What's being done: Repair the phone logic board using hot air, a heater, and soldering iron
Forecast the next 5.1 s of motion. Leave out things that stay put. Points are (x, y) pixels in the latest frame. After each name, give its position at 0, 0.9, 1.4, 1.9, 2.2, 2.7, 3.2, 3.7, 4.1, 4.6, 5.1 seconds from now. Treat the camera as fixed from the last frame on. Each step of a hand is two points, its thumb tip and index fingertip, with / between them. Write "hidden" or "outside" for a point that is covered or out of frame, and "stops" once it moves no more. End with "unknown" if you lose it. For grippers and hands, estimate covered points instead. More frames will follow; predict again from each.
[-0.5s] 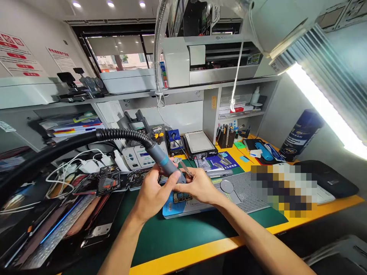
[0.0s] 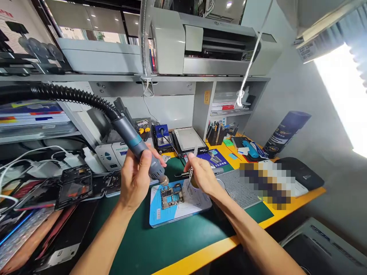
grey hot air gun with black hose: (139, 149) (139, 156) (134, 158) (134, 159) (134, 159) (135, 158) (137, 158) stops
metal tweezers: (190, 176) (175, 179) (176, 179) (174, 181) (173, 181) (174, 180) stops
left hand: (148, 152)/(151, 147) (134, 158)/(152, 161) (129, 160)/(149, 163) (127, 161)/(148, 163) (128, 161)/(148, 163) (130, 161)/(149, 162) (132, 161)/(149, 162) (133, 162)/(152, 162) stops
right hand: (190, 154)/(184, 173) (173, 167)/(173, 179) (173, 167)/(173, 181) (171, 171)/(171, 186) (171, 172)/(171, 186) (171, 171)/(172, 188) (172, 170)/(172, 184) stops

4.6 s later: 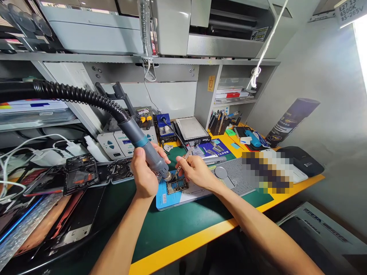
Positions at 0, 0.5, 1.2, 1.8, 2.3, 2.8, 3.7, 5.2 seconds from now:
grey hot air gun with black hose: (144, 144) (144, 145) (141, 145) (140, 145) (138, 145) (136, 145) (137, 145) (139, 145)
left hand: (138, 148)/(158, 149) (140, 149)/(158, 150) (136, 147)/(157, 150) (135, 147)/(155, 150) stops

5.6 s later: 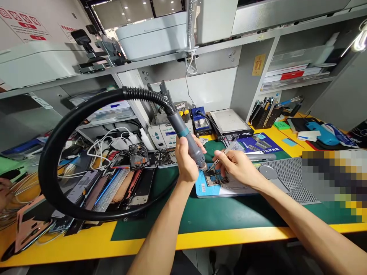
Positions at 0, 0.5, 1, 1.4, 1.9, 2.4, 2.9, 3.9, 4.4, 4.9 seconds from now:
grey hot air gun with black hose: (185, 137) (187, 136) (187, 136) (188, 136) (189, 136) (189, 136) stops
metal tweezers: (218, 160) (221, 158) (221, 158) (220, 159) (220, 160) (220, 160) (221, 159) (223, 158) stops
left hand: (181, 138)/(195, 140) (184, 137)/(199, 140) (185, 137)/(200, 140) (186, 137)/(200, 141) (186, 137)/(201, 141) (185, 138)/(203, 141) (185, 139)/(204, 142) (188, 139)/(207, 141) stops

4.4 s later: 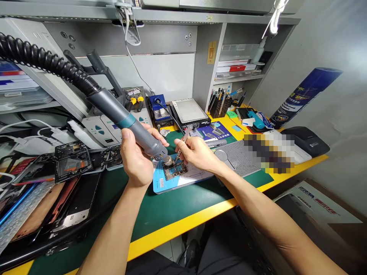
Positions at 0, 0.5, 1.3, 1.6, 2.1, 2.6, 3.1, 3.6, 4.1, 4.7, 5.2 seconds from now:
grey hot air gun with black hose: (129, 124) (128, 123) (126, 123) (129, 123) (130, 123) (126, 123) (126, 123) (125, 124) (125, 125) (123, 124) (121, 123)
left hand: (121, 129)/(151, 130) (123, 127)/(151, 130) (120, 126)/(147, 127) (124, 127)/(148, 126) (127, 127)/(144, 120) (123, 128)/(142, 121) (121, 128)/(142, 122) (120, 127)/(140, 121) stops

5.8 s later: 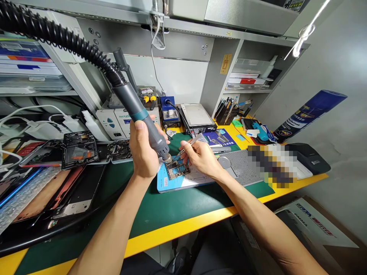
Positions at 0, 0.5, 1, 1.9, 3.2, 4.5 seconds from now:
grey hot air gun with black hose: (141, 119) (142, 119) (143, 120) (139, 120) (161, 120) (144, 125)
metal tweezers: (186, 149) (187, 147) (195, 143) (198, 141) (211, 142) hidden
phone logic board: (178, 169) (176, 170) (186, 167) stops
left hand: (138, 121)/(155, 118) (139, 121)/(156, 119) (139, 123)/(157, 120) (136, 123)/(154, 119) (156, 122)/(169, 116) (139, 128)/(156, 120)
right hand: (181, 142)/(183, 157) (182, 142)/(184, 156) (187, 140)/(187, 153) (194, 134)/(196, 154) (208, 149)/(206, 153) (213, 147)/(220, 146)

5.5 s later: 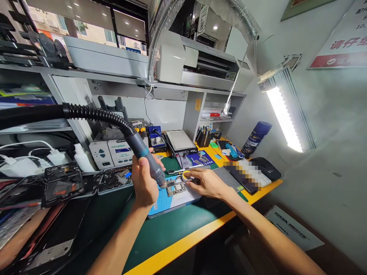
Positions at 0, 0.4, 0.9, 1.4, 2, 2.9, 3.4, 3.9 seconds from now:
metal tweezers: hidden hidden hidden hidden hidden hidden (206, 141) (190, 164)
small round yellow tin: (187, 176) (187, 176) (187, 176) (187, 177) (187, 177) (198, 157) hidden hidden
right hand: (189, 182)/(185, 176) (188, 184)/(185, 179) (190, 186)/(185, 177) (191, 186)/(184, 177) (196, 187)/(185, 177) (196, 161)/(196, 157) (200, 133)/(198, 146) (190, 153)/(189, 164)

